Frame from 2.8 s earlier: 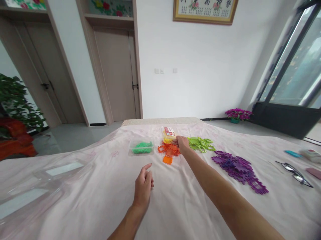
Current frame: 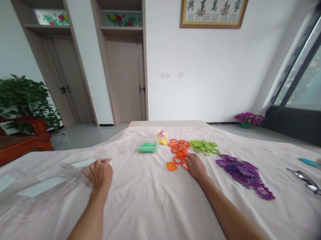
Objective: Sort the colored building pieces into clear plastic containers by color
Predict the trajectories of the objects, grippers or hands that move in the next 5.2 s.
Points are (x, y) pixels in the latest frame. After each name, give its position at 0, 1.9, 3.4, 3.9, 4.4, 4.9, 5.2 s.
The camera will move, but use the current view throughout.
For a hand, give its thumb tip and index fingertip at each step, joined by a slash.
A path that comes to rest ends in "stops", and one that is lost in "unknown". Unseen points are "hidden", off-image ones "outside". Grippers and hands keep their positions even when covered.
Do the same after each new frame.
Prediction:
clear plastic container: (82, 168) (147, 169) stops
clear lid with white label: (82, 163) (195, 137) hidden (186, 146) (195, 153) stops
pile of orange building pieces: (179, 151) (175, 167) stops
left hand: (106, 165)/(110, 161) (134, 169)/(139, 175) (138, 169)/(140, 167) (137, 166)/(135, 159) (137, 165)/(136, 160) stops
right hand: (188, 157)/(185, 157) (199, 138)/(197, 137) unknown

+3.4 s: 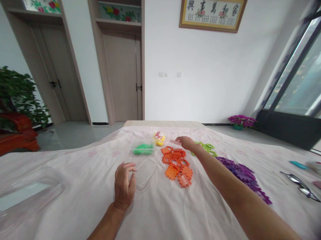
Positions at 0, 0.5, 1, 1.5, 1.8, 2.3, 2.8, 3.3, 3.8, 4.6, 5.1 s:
clear plastic container: (145, 174) (145, 174) (145, 174) (145, 174) (145, 175) (145, 176) (149, 172) (150, 172) (151, 171) (150, 171) (153, 171)
clear lid with white label: hidden (185, 149) (193, 156) stops
small dark orange toothed piece: hidden hidden hidden hidden (180, 170) (178, 168) (174, 159) (148, 180) stops
light orange square tile: (172, 173) (172, 173) (172, 173) (172, 173) (172, 173) (172, 173) (172, 173) (172, 173) (172, 173) (175, 194) (171, 169)
left hand: (133, 174)/(136, 172) (132, 170)/(130, 162) (132, 168)/(131, 163) (133, 168)/(132, 162) (133, 168)/(132, 162) (133, 167)/(133, 162) (151, 181)/(143, 161) (151, 183)/(145, 162) (150, 180)/(147, 170) (149, 179)/(146, 169) (150, 185)/(147, 185)

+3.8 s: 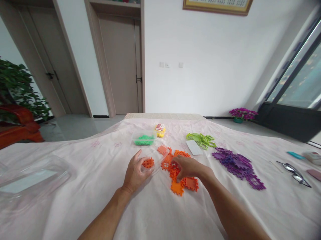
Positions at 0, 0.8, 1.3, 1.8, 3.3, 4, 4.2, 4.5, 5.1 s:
clear plastic container: (152, 160) (152, 160) (155, 160) (160, 163) (154, 159) (158, 161) (158, 160) (151, 158) (150, 158)
light orange square tile: (177, 188) (177, 179) (174, 154) (163, 162) (163, 162) (163, 162) (163, 162) (163, 162) hidden
light orange square tile: hidden hidden hidden hidden (175, 175) (175, 175) (175, 175) (175, 175) (190, 180)
left hand: (151, 167)/(149, 159) (151, 167)/(148, 158) (152, 172)/(149, 172) (156, 175)/(152, 174) (150, 167)/(147, 168) (152, 171)/(150, 171) (152, 171)/(150, 170) (148, 167)/(147, 167) (148, 166)/(146, 166)
right hand: (178, 181)/(172, 166) (179, 179)/(179, 170) (174, 155)/(177, 152) (179, 151)/(178, 149) (195, 170)/(191, 162) (170, 149)/(170, 147) (175, 150)/(173, 147) (177, 163)/(177, 163) (189, 177)/(183, 170)

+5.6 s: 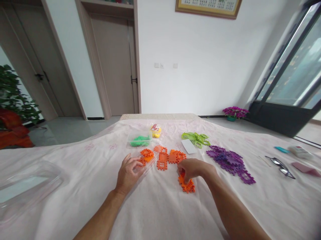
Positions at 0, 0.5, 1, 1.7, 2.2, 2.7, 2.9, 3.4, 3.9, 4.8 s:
light orange square tile: (185, 181) (177, 173) (142, 160) hidden hidden hidden hidden hidden hidden hidden
dark orange square tile: (189, 187) (178, 177) (143, 162) hidden hidden hidden hidden hidden hidden hidden
orange window tile: (162, 165) (162, 165) (162, 165) (160, 166) (160, 173) (162, 177) stops
left hand: (144, 167)/(142, 167) (144, 167)/(142, 161) (145, 167)/(138, 151) (143, 167)/(144, 163) (141, 167)/(142, 164) stops
right hand: (187, 186)/(182, 178) (177, 172)/(177, 169) (151, 150)/(152, 148) (160, 161)/(160, 156) (156, 168)/(158, 165) (163, 161)/(162, 162) (164, 161)/(163, 162) (163, 160)/(164, 157) (167, 161)/(165, 157) (167, 161)/(160, 160)

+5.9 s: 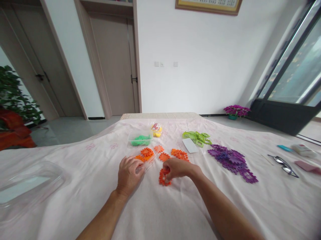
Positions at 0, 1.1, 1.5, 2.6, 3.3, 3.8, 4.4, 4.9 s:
orange window tile: (165, 178) (153, 153) (153, 153) hidden hidden hidden hidden hidden
left hand: (142, 166)/(143, 166) (145, 169)/(148, 170) (146, 169)/(148, 170) (148, 168)/(152, 162) stops
right hand: (167, 180)/(168, 174) (171, 151)/(169, 145) (170, 154)/(164, 153) (159, 166)/(151, 155) (159, 165)/(151, 154) (158, 165)/(151, 154) (158, 165)/(151, 154) (159, 164)/(152, 157)

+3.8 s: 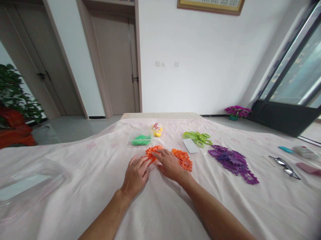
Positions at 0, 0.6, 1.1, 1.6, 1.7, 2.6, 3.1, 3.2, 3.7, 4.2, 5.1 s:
left hand: (146, 169)/(153, 161) (147, 168)/(153, 163) (148, 168)/(152, 163) (148, 168)/(152, 165) (146, 167)/(150, 164) (144, 165)/(141, 155) (145, 164)/(142, 156) (146, 164)/(144, 157) (146, 165)/(147, 162) stops
right hand: (159, 165)/(151, 154) (159, 165)/(151, 154) (159, 164)/(152, 157) (174, 151)/(168, 146) (175, 152)/(170, 148) (168, 161)/(167, 154) (168, 151)/(168, 149) (168, 150)/(168, 148) (163, 153)/(163, 152) stops

